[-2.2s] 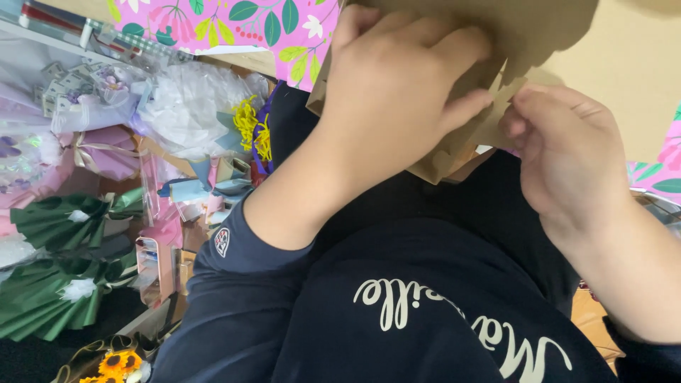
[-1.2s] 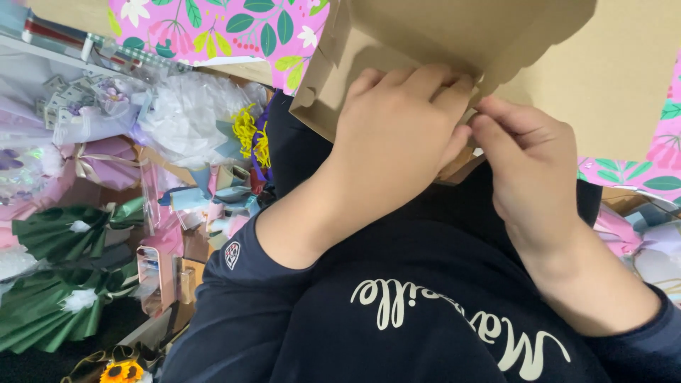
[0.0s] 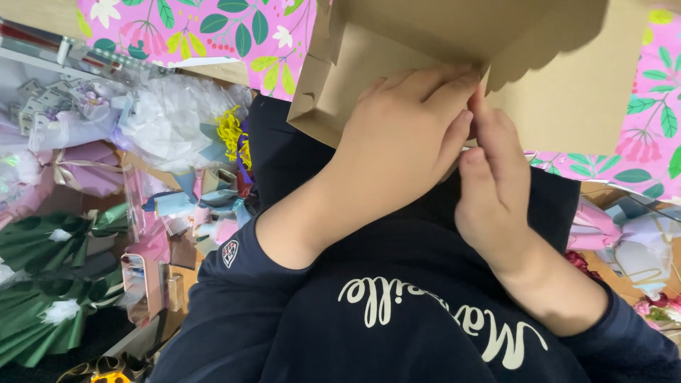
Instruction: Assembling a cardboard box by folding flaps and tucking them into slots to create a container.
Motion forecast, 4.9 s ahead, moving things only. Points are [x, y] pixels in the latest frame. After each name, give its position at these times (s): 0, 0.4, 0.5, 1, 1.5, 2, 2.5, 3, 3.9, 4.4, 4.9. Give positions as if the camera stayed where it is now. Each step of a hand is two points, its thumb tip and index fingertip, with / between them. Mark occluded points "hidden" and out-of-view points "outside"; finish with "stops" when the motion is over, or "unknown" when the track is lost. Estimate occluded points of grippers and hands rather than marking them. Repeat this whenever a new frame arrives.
brown cardboard box: [410, 72] [414, 72] [415, 71] [453, 56] [479, 67] [472, 61] [474, 56] [471, 62] [461, 67] stops
left hand: [459, 108]/[480, 74] [459, 123]/[470, 95] [459, 118]/[474, 65] [517, 111]/[536, 28] [328, 80]/[375, 75] [390, 112]/[389, 95] [386, 101]/[391, 105] [385, 101]/[367, 84] [379, 94]/[359, 91] [384, 89]/[360, 84] [384, 90]/[378, 88]
right hand: [474, 150]/[480, 90] [459, 140]/[474, 86] [453, 143]/[472, 87] [494, 128]/[527, 60] [599, 46]/[595, 25] [529, 48]/[521, 50] [419, 71]/[416, 80] [428, 79]/[447, 101] [417, 83]/[444, 114] [414, 86]/[435, 98] [428, 85]/[449, 110]

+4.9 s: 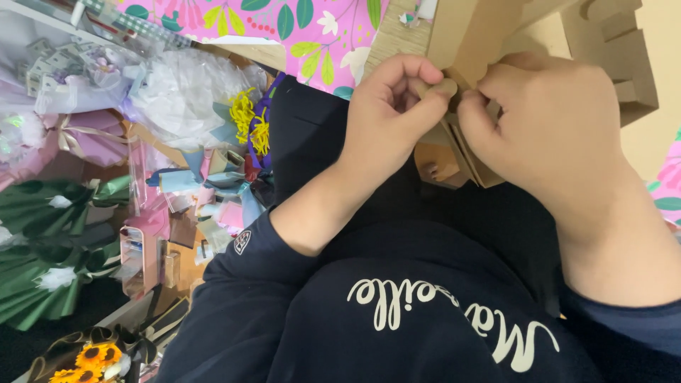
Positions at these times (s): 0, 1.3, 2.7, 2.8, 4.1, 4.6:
brown cardboard box: [535, 72] [531, 69] [539, 80] [536, 80] [539, 80] [542, 85]
left hand: [446, 88]/[440, 85] [446, 91]/[424, 83] [447, 84]/[444, 72] [449, 83]/[446, 74] [447, 89]/[451, 68] [453, 89]/[456, 74]
right hand: [486, 87]/[505, 115] [484, 69]/[520, 116] [472, 77]/[495, 102] [472, 77]/[495, 98] [480, 78]/[510, 122] [505, 90]/[519, 121]

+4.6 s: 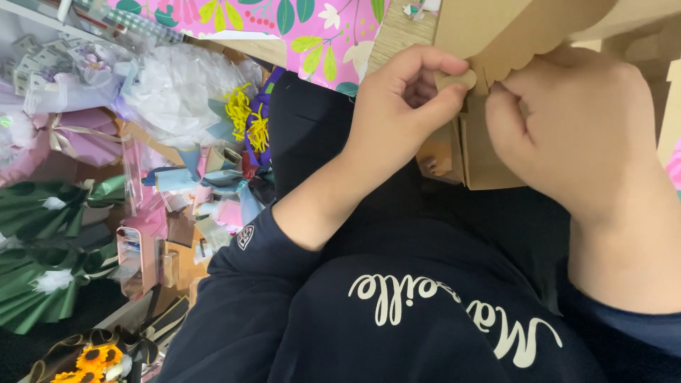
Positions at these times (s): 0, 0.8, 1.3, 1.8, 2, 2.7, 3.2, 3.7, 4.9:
left hand: [462, 88]/[464, 73] [466, 94]/[476, 89] [470, 90]/[473, 84] [471, 93]/[460, 87] [470, 92]/[464, 83] [468, 88]/[450, 78] [471, 94]/[457, 79] [470, 82]/[449, 83] [472, 81]/[448, 82]
right hand: [513, 88]/[528, 119] [501, 81]/[530, 115] [495, 99]/[502, 103] [497, 94]/[515, 126] [516, 93]/[528, 125] [495, 97]/[524, 141] [500, 87]/[515, 122] [498, 90]/[540, 138] [521, 81]/[516, 102]

